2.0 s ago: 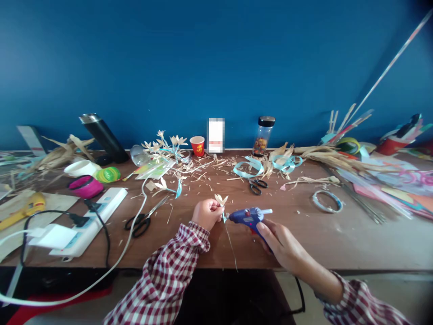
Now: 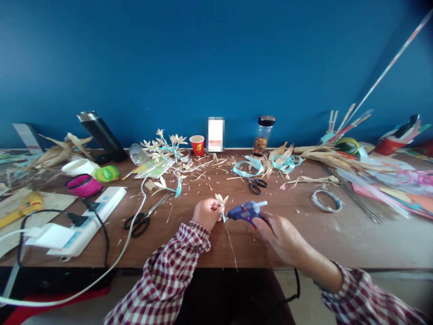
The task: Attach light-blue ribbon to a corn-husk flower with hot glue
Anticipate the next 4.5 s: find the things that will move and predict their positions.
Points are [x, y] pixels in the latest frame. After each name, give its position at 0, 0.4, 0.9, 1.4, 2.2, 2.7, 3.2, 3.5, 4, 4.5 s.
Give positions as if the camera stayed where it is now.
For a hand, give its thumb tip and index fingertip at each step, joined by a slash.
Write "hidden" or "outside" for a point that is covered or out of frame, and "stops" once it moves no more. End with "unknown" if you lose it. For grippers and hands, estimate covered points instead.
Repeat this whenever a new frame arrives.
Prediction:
blue hot glue gun: [247, 212] [247, 212] [247, 211] [247, 212] [248, 210] [247, 212] [265, 210] [282, 213] [326, 218] [287, 234]
corn-husk flower with light-blue ribbon on a wire stem: [223, 209] [223, 208] [223, 208] [223, 208] [223, 208] [222, 207] [221, 206] [215, 200] [233, 206] [243, 216]
left hand: [224, 208]/[223, 209] [224, 208]/[223, 210] [224, 208]/[223, 210] [224, 208]/[223, 210] [224, 208]/[224, 209] [223, 207]/[223, 209] [224, 207]/[222, 209] [218, 202]/[215, 202] [234, 207]/[234, 198] [250, 218]/[243, 210]
right hand: [255, 219]/[257, 228] [255, 217]/[256, 226] [254, 216]/[258, 227] [254, 216]/[261, 231] [255, 215]/[254, 223] [255, 217]/[255, 225] [272, 218]/[271, 227] [288, 223]/[283, 232] [338, 231]/[321, 221] [309, 252]/[288, 255]

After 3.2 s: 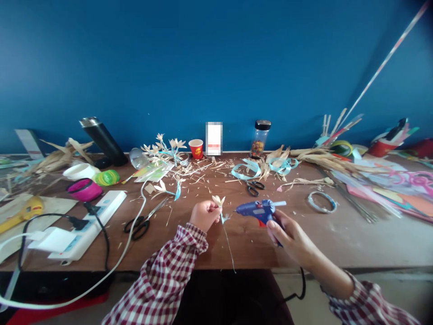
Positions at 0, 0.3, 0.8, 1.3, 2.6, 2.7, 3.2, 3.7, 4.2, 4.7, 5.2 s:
blue hot glue gun: [261, 211] [282, 215] [332, 221] [300, 242] [295, 258] [288, 262] [297, 252] [283, 261] [286, 259] [311, 262] [339, 214]
corn-husk flower with light-blue ribbon on a wire stem: [220, 209] [213, 202] [231, 208] [240, 217] [244, 219] [244, 218] [237, 218] [237, 218] [234, 218] [230, 220] [210, 209]
left hand: [222, 209]/[221, 211] [216, 204]/[213, 204] [231, 208]/[232, 200] [246, 218]/[241, 211] [252, 222]/[242, 224] [251, 220]/[240, 223] [247, 219]/[235, 213] [248, 219]/[238, 223] [246, 217]/[235, 223] [238, 215]/[231, 218] [218, 214]/[214, 209]
right hand: [268, 219]/[268, 228] [284, 224]/[279, 233] [330, 230]/[315, 221] [303, 251]/[283, 255] [292, 268]/[278, 253] [291, 275]/[278, 253] [299, 263]/[288, 243] [285, 272]/[276, 247] [285, 273]/[280, 245] [307, 278]/[308, 250] [340, 233]/[337, 216]

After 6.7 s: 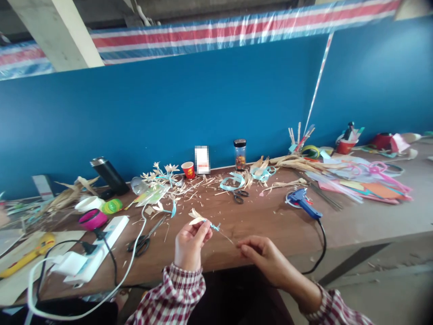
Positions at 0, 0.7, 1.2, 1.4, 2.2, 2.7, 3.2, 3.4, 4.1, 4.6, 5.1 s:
corn-husk flower with light-blue ribbon on a wire stem: [204, 221] [209, 227] [204, 222] [212, 224] [210, 229] [217, 231] [217, 232] [219, 232] [229, 236] [234, 241] [236, 238]
left hand: [211, 222]/[207, 222] [212, 227]/[208, 225] [209, 224]/[205, 221] [218, 227]/[214, 224] [218, 227]/[213, 231] [223, 232]/[218, 231] [233, 241]/[230, 253] [232, 247]/[230, 256] [235, 252]/[232, 266] [242, 268]/[239, 272] [232, 254]/[237, 268]
right hand: [240, 249]/[237, 253] [240, 267]/[236, 273] [246, 239]/[244, 246] [231, 242]/[226, 242] [231, 261]/[218, 247] [234, 242]/[230, 245] [231, 246]/[232, 256] [234, 249]/[238, 261] [235, 245]/[227, 248] [236, 254]/[232, 262] [241, 247]/[232, 256]

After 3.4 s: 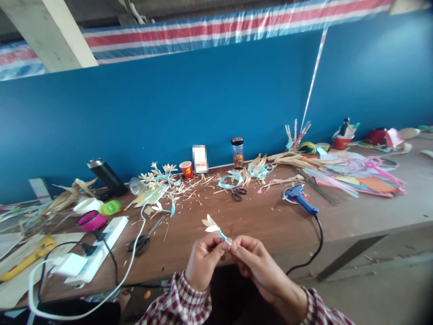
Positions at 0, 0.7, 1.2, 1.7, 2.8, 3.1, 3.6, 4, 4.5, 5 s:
corn-husk flower with light-blue ribbon on a wire stem: [217, 229] [227, 233] [232, 238] [233, 234] [234, 237] [225, 230] [214, 209] [210, 187] [212, 188] [212, 191]
left hand: [230, 242]/[228, 251] [233, 248]/[231, 262] [240, 263]/[237, 267] [230, 250]/[235, 263] [219, 240]/[218, 243] [219, 230]/[220, 228] [215, 211]/[219, 211] [209, 188]/[213, 190] [210, 189]/[213, 192] [206, 191]/[206, 189]
right hand: [232, 245]/[236, 257] [233, 241]/[226, 244] [234, 250]/[230, 258] [238, 242]/[230, 251] [231, 250]/[227, 248] [224, 244]/[222, 246] [215, 215]/[219, 225] [210, 190]/[213, 200] [214, 189]/[216, 200] [213, 193]/[214, 199]

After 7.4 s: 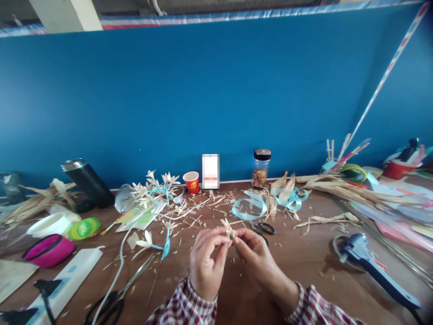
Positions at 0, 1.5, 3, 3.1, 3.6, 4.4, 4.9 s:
left hand: [225, 243]/[230, 243] [224, 241]/[229, 242] [226, 244]/[233, 240] [226, 242]/[232, 239] [226, 241]/[224, 235] [234, 244]/[233, 242] [233, 244]/[229, 247]
right hand: [234, 239]/[231, 238] [234, 243]/[230, 245] [233, 243]/[232, 247] [233, 242]/[231, 245] [233, 239]/[232, 241] [231, 248]/[237, 241] [229, 255]/[231, 246]

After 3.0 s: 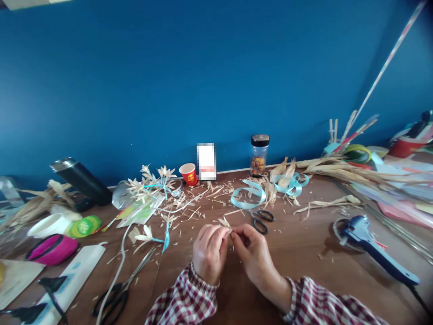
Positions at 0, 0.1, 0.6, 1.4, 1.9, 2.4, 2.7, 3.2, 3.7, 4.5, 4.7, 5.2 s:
left hand: [224, 235]/[231, 231] [224, 233]/[229, 230] [223, 232]/[221, 226] [231, 235]/[231, 233] [230, 235]/[227, 237] [233, 234]/[233, 244] [229, 230]/[230, 239] [227, 230]/[230, 239] [227, 234]/[232, 238] [225, 232]/[229, 233] [224, 232]/[230, 230] [225, 238]/[228, 237]
right hand: [231, 234]/[230, 237] [231, 233]/[230, 235] [231, 230]/[230, 231] [229, 238]/[235, 232] [227, 245]/[229, 236] [237, 223]/[235, 220] [237, 227]/[237, 230] [237, 234]/[231, 235] [243, 223]/[238, 217] [236, 233]/[233, 230] [242, 225]/[238, 218] [238, 232]/[233, 222]

